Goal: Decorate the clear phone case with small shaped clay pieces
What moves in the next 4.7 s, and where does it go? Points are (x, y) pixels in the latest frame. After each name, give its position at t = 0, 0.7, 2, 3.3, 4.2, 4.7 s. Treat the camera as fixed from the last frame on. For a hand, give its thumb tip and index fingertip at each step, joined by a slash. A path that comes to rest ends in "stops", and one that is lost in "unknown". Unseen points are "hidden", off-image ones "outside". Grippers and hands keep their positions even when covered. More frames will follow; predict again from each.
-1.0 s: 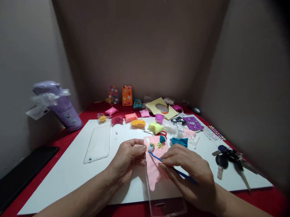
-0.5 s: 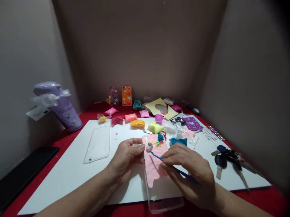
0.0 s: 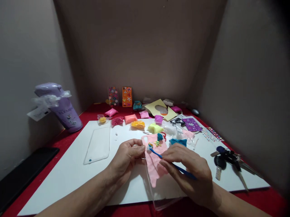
clear phone case with pink clay decoration: (157, 167) (160, 169) (144, 159) (145, 148) (146, 143) (147, 142)
blue plastic sculpting tool: (173, 165) (172, 158) (173, 159) (155, 144) (154, 136) (155, 137)
left hand: (147, 147)/(145, 146) (149, 146)/(146, 146) (138, 140)/(136, 136) (136, 138)/(132, 134) (138, 135)/(138, 134) (139, 134)/(137, 133)
right hand: (165, 162)/(163, 164) (166, 157)/(168, 161) (167, 156)/(167, 159) (153, 146)/(148, 142) (154, 140)/(149, 135) (154, 139)/(148, 135)

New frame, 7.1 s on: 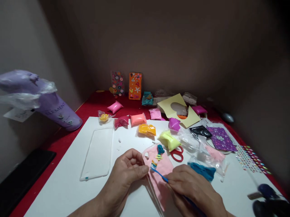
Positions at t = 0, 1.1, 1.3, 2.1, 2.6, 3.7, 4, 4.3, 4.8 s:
left hand: (151, 167)/(144, 164) (149, 165)/(143, 163) (149, 163)/(144, 161) (148, 162)/(145, 159) (148, 161)/(146, 158) (148, 160)/(146, 157) (149, 162)/(145, 158) (150, 164)/(143, 162) (150, 168)/(144, 164)

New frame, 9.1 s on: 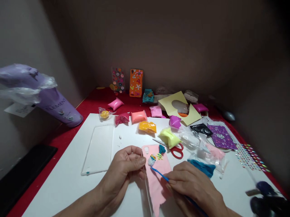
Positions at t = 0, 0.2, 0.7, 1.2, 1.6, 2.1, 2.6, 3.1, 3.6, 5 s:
clear phone case with pink clay decoration: (160, 184) (160, 184) (158, 186) (159, 190) stops
left hand: (148, 159)/(144, 157) (148, 159)/(144, 157) (148, 159)/(147, 155) (149, 159)/(152, 154) (149, 161)/(152, 156) (149, 160)/(151, 155) (148, 160)/(152, 155) stops

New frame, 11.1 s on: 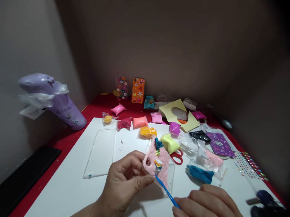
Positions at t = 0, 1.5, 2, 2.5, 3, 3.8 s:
clear phone case with pink clay decoration: (161, 169) (158, 167) (152, 175) (149, 177) (146, 183) (146, 183)
blue plastic sculpting tool: hidden hidden hidden hidden (178, 197) (182, 175)
left hand: (154, 178)/(148, 178) (145, 157)/(141, 158) (143, 152)/(141, 151) (143, 154)/(142, 151) (135, 154)/(141, 149) (133, 153)/(138, 152)

